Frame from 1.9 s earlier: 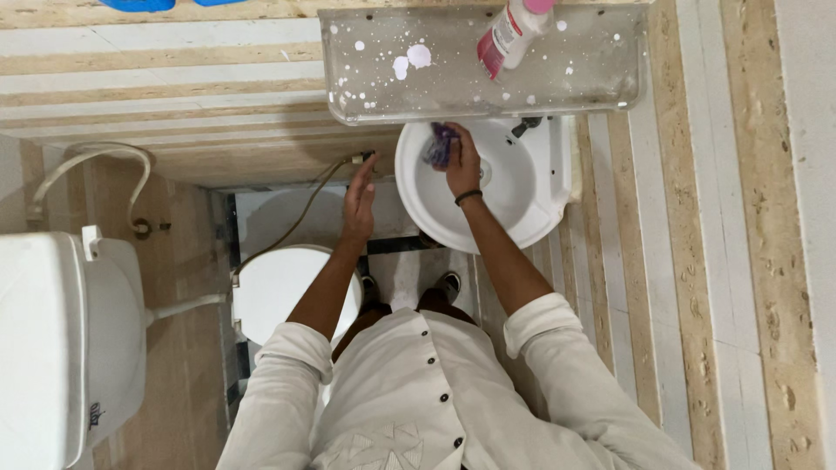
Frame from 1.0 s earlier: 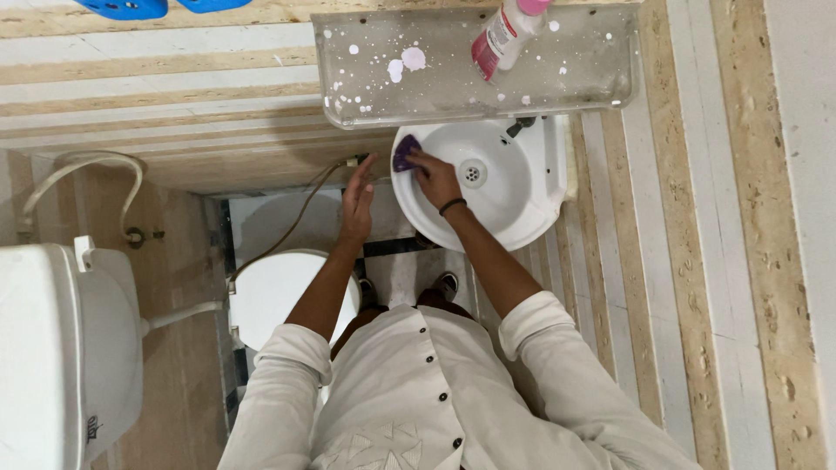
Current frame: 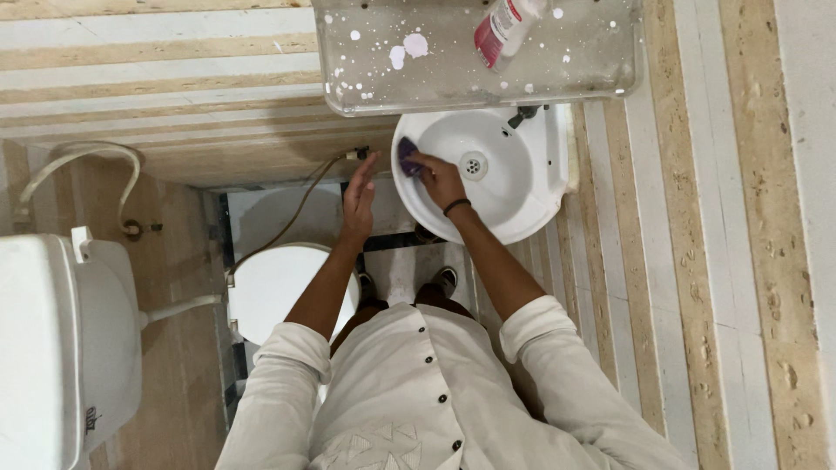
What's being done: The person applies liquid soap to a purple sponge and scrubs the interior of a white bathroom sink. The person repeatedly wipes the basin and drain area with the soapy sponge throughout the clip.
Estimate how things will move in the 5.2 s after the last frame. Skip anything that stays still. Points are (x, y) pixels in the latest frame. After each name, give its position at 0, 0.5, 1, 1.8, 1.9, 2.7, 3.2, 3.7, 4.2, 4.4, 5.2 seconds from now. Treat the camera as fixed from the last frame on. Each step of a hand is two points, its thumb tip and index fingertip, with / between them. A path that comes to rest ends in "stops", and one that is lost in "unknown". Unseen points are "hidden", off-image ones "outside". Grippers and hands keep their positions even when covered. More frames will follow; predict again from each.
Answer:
purple sponge: (410, 157) (420, 126) (406, 162) (431, 171) (435, 172) (443, 148) (403, 156) (401, 186) (411, 158) (405, 169) (414, 169)
left hand: (371, 181)/(373, 157) (372, 182)/(374, 158) (374, 185)/(375, 159) (379, 185)/(379, 163) (380, 186)/(380, 163) (386, 176)/(389, 150) (377, 183)/(379, 159) (369, 187)/(370, 162) (372, 190)/(372, 165) (373, 191)/(374, 167) (408, 161)/(413, 137)
right hand: (423, 170)/(409, 155) (419, 144)/(422, 115) (420, 182)/(403, 168) (445, 169)/(440, 160) (447, 168)/(441, 158) (445, 159)/(450, 149) (416, 178)/(403, 157) (417, 200)/(404, 185) (418, 168)/(414, 151) (416, 191)/(408, 169) (420, 190)/(412, 164)

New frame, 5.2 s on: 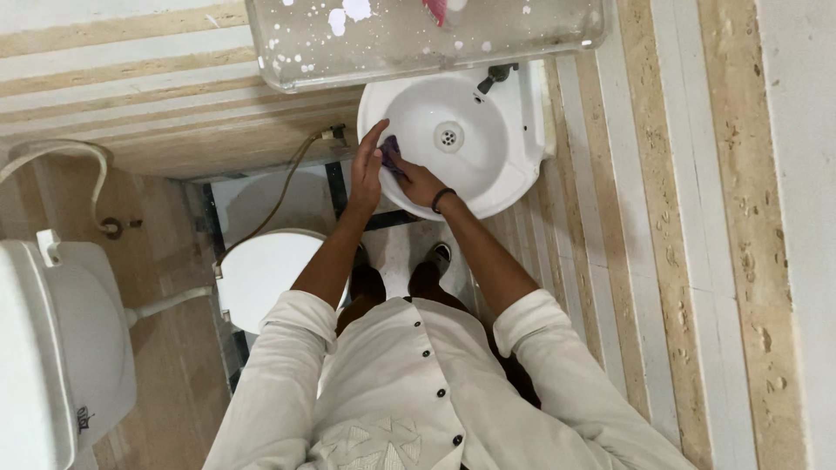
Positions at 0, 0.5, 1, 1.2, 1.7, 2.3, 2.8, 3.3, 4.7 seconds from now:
purple sponge: (391, 155) (404, 129) (416, 147) (403, 157) (430, 120) (425, 133) (406, 125) (398, 161) (447, 113)
right hand: (398, 176)/(388, 150) (414, 156)/(400, 124) (428, 177)/(407, 145) (419, 175)/(402, 159) (438, 139)/(434, 116) (433, 149)/(430, 140) (411, 145)/(412, 119) (415, 176)/(391, 154) (461, 104)/(459, 93)

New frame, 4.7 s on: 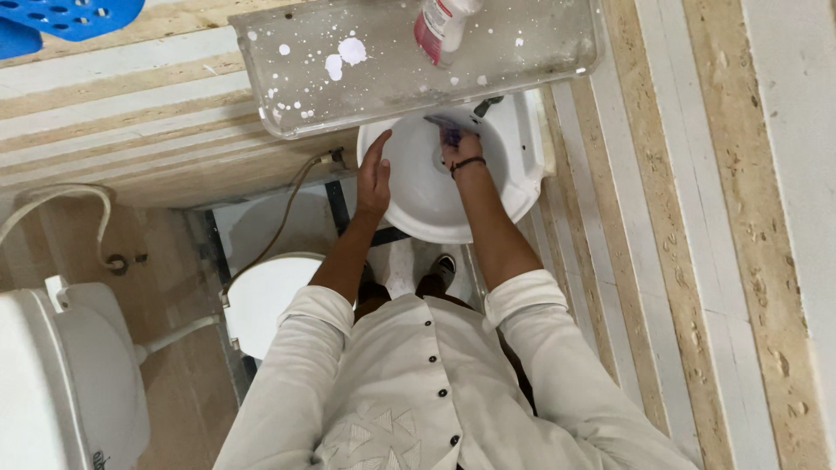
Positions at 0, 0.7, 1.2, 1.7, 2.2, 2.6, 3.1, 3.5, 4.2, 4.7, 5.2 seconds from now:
purple sponge: (447, 129) (398, 149) (414, 173) (416, 188) (425, 152) (443, 150) (459, 165) (450, 185) (428, 202) (460, 173) (423, 185)
right hand: (461, 119)/(458, 108) (402, 151)/(396, 139) (434, 183)/(413, 164) (426, 201)/(404, 183) (432, 166)/(415, 148) (446, 160)/(433, 140) (452, 175)/(454, 153) (439, 196)/(439, 194) (431, 218)/(425, 206) (459, 183)/(454, 165) (436, 201)/(417, 183)

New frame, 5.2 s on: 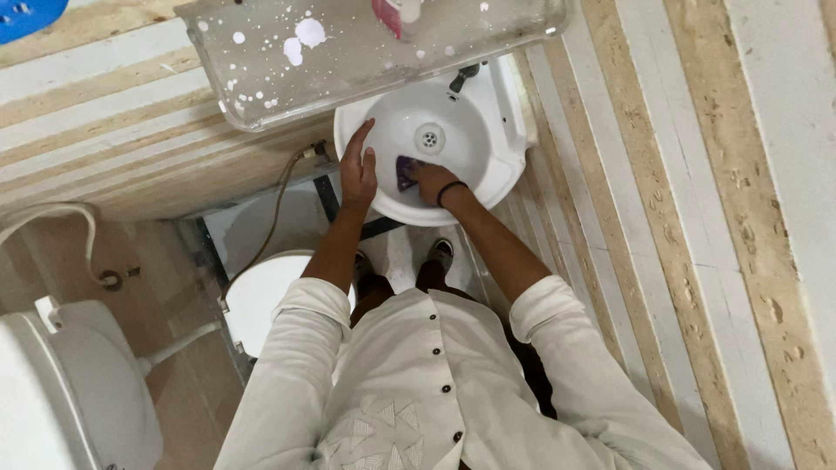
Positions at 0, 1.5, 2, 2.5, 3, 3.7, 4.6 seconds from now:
purple sponge: (409, 172) (425, 160) (414, 124) (395, 162) (442, 175) (460, 127) (461, 123)
right hand: (424, 187)/(404, 171) (433, 169)/(432, 164) (423, 137)/(416, 127) (404, 175)/(389, 166) (445, 189)/(444, 186) (450, 140)/(456, 117) (460, 151)/(462, 129)

